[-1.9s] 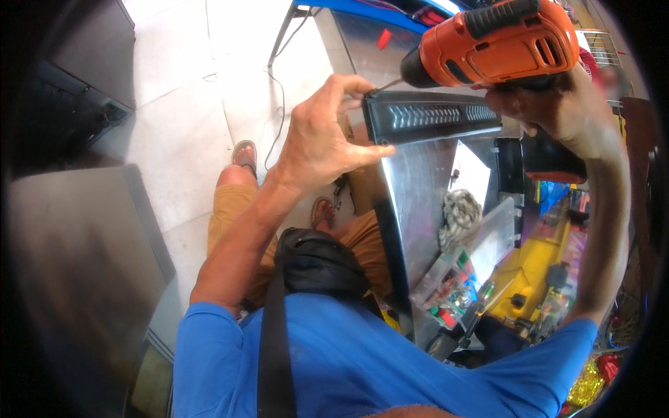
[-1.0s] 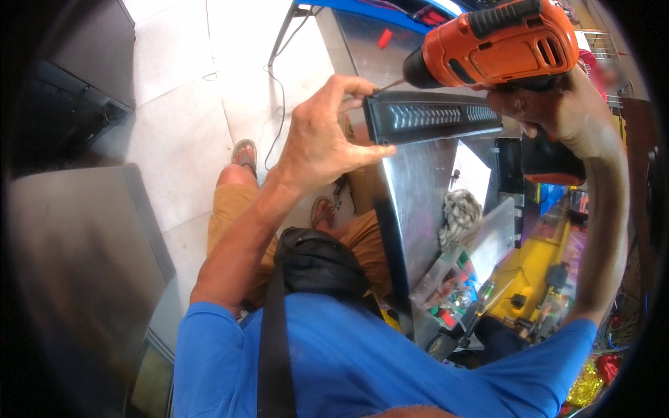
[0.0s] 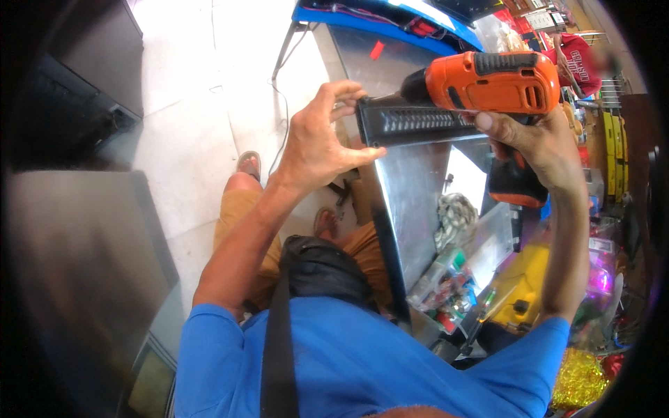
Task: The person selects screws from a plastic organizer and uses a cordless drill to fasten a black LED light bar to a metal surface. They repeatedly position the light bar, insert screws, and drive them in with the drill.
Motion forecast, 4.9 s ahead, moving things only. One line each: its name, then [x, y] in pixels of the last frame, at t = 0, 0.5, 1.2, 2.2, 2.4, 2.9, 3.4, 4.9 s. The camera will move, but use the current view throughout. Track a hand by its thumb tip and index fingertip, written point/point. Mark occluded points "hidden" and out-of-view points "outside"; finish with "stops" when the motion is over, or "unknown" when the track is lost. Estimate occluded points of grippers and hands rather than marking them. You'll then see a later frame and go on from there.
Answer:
orange cordless drill: [493, 86] [490, 84] [489, 77] [479, 54] [479, 55] [481, 58] [501, 195] [463, 199]
black LED light bar: [426, 121] [426, 123] [425, 121] [427, 122] [428, 122] [428, 122] [431, 122] [409, 115]
left hand: [381, 151]/[358, 87] [382, 152]/[361, 89] [381, 153]/[365, 94] [383, 154]/[365, 91] [384, 154]/[366, 92] [383, 155]/[373, 93] [372, 148]/[353, 79] [358, 144]/[334, 79]
right hand: [474, 117]/[478, 92] [476, 121]/[476, 95] [475, 121]/[475, 91] [481, 106]/[467, 79] [477, 106]/[466, 79] [480, 104]/[471, 80] [482, 214]/[510, 157] [443, 116]/[443, 111]

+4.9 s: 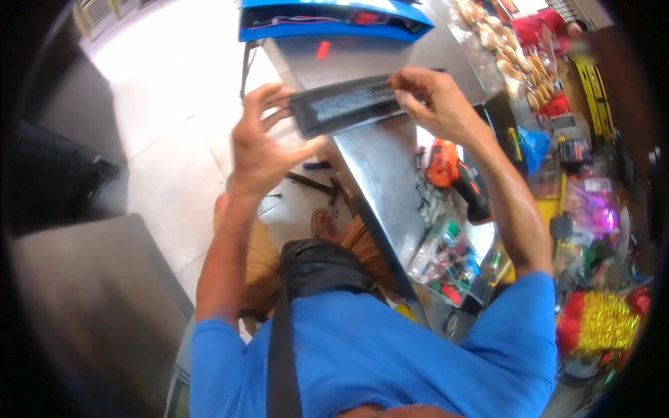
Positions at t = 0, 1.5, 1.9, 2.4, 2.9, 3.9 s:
black LED light bar: [366, 100] [377, 117] [360, 107] [369, 106] stops
left hand: [325, 138]/[289, 84] [312, 149]/[313, 127] [307, 127]/[285, 86] [328, 151]/[304, 92] [328, 147]/[300, 90] [334, 149]/[302, 88]
right hand: [400, 94]/[399, 89] [494, 95]/[484, 90] [371, 84]/[373, 81] [382, 86]/[382, 83] [380, 86]/[380, 84] [389, 96]/[388, 89]

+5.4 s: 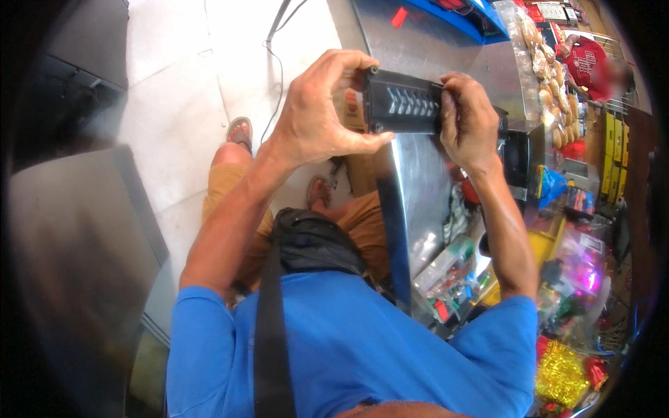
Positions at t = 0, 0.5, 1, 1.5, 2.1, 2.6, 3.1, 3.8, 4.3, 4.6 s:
orange cordless drill: [470, 192] [470, 192] [470, 192] [470, 192] [484, 179] [529, 189] [548, 197] [534, 191] [524, 214] [549, 131]
black LED light bar: [431, 106] [425, 92] [422, 90] [405, 83] [444, 109] [447, 110] [423, 100] [420, 97] [425, 99] [411, 94]
right hand: [443, 96]/[446, 86] [403, 141]/[411, 125] [397, 150]/[401, 131] [387, 136]/[406, 123] [487, 207]/[504, 163] [506, 206]/[529, 168] [518, 238]/[538, 176] [505, 232]/[520, 179] [505, 239]/[522, 165] [524, 181]/[523, 129]

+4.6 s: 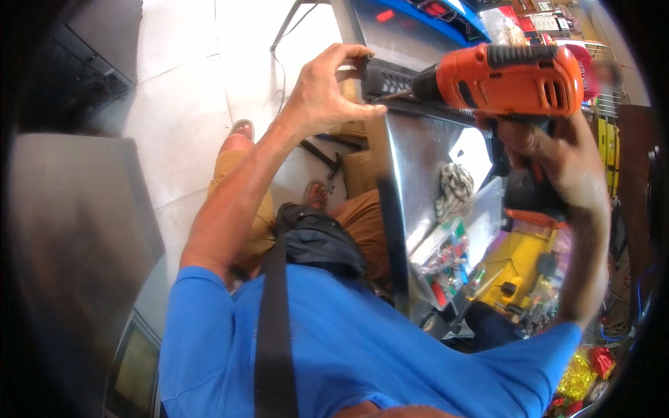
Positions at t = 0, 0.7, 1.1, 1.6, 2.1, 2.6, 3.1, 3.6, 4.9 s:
right hand: [496, 131]/[493, 95] [504, 129]/[504, 78] [493, 125]/[494, 95] [494, 124]/[493, 91] [494, 127]/[493, 96] [495, 123]/[491, 85] [496, 130]/[491, 73] [496, 133]/[493, 80] [498, 130]/[494, 83]

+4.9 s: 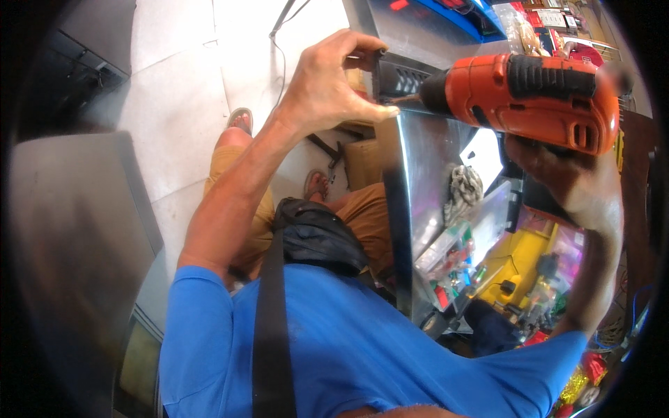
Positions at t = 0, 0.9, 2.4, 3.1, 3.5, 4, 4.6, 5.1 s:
orange cordless drill: [529, 102] [525, 105] [450, 145] [426, 184] stops
black LED light bar: [408, 82] [406, 80] [439, 89] [449, 81] [448, 79] [447, 78] [402, 81] [405, 87]
right hand: [520, 143]/[521, 92] [509, 154]/[508, 100] [446, 171]/[470, 109] [396, 107]/[406, 102] [398, 112]/[402, 102] [398, 109]/[401, 98] [398, 50]/[396, 40] [399, 58]/[408, 39]

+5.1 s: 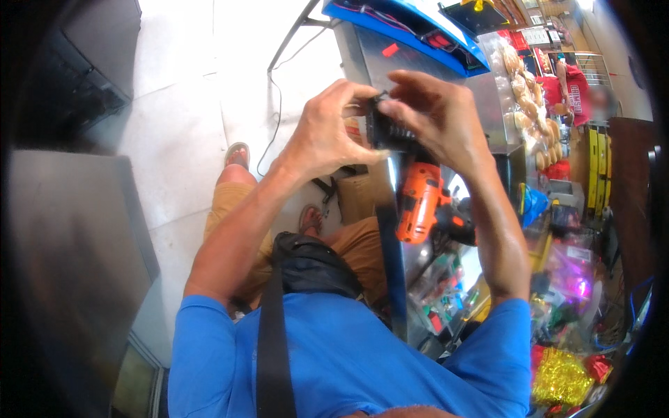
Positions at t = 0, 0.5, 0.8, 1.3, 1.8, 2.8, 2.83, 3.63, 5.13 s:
orange cordless drill: [421, 203] [420, 196] [519, 154] [524, 113] [513, 103] [504, 81] [505, 80] [503, 71] [503, 68]
black LED light bar: [395, 131] [429, 130] stops
right hand: [391, 106]/[399, 86] [432, 221]/[445, 162] [498, 191]/[510, 141] [515, 147]/[514, 118] [496, 134]/[493, 114] [497, 114]/[486, 96] [496, 115]/[487, 96] [488, 117]/[484, 98] [488, 116]/[483, 94]

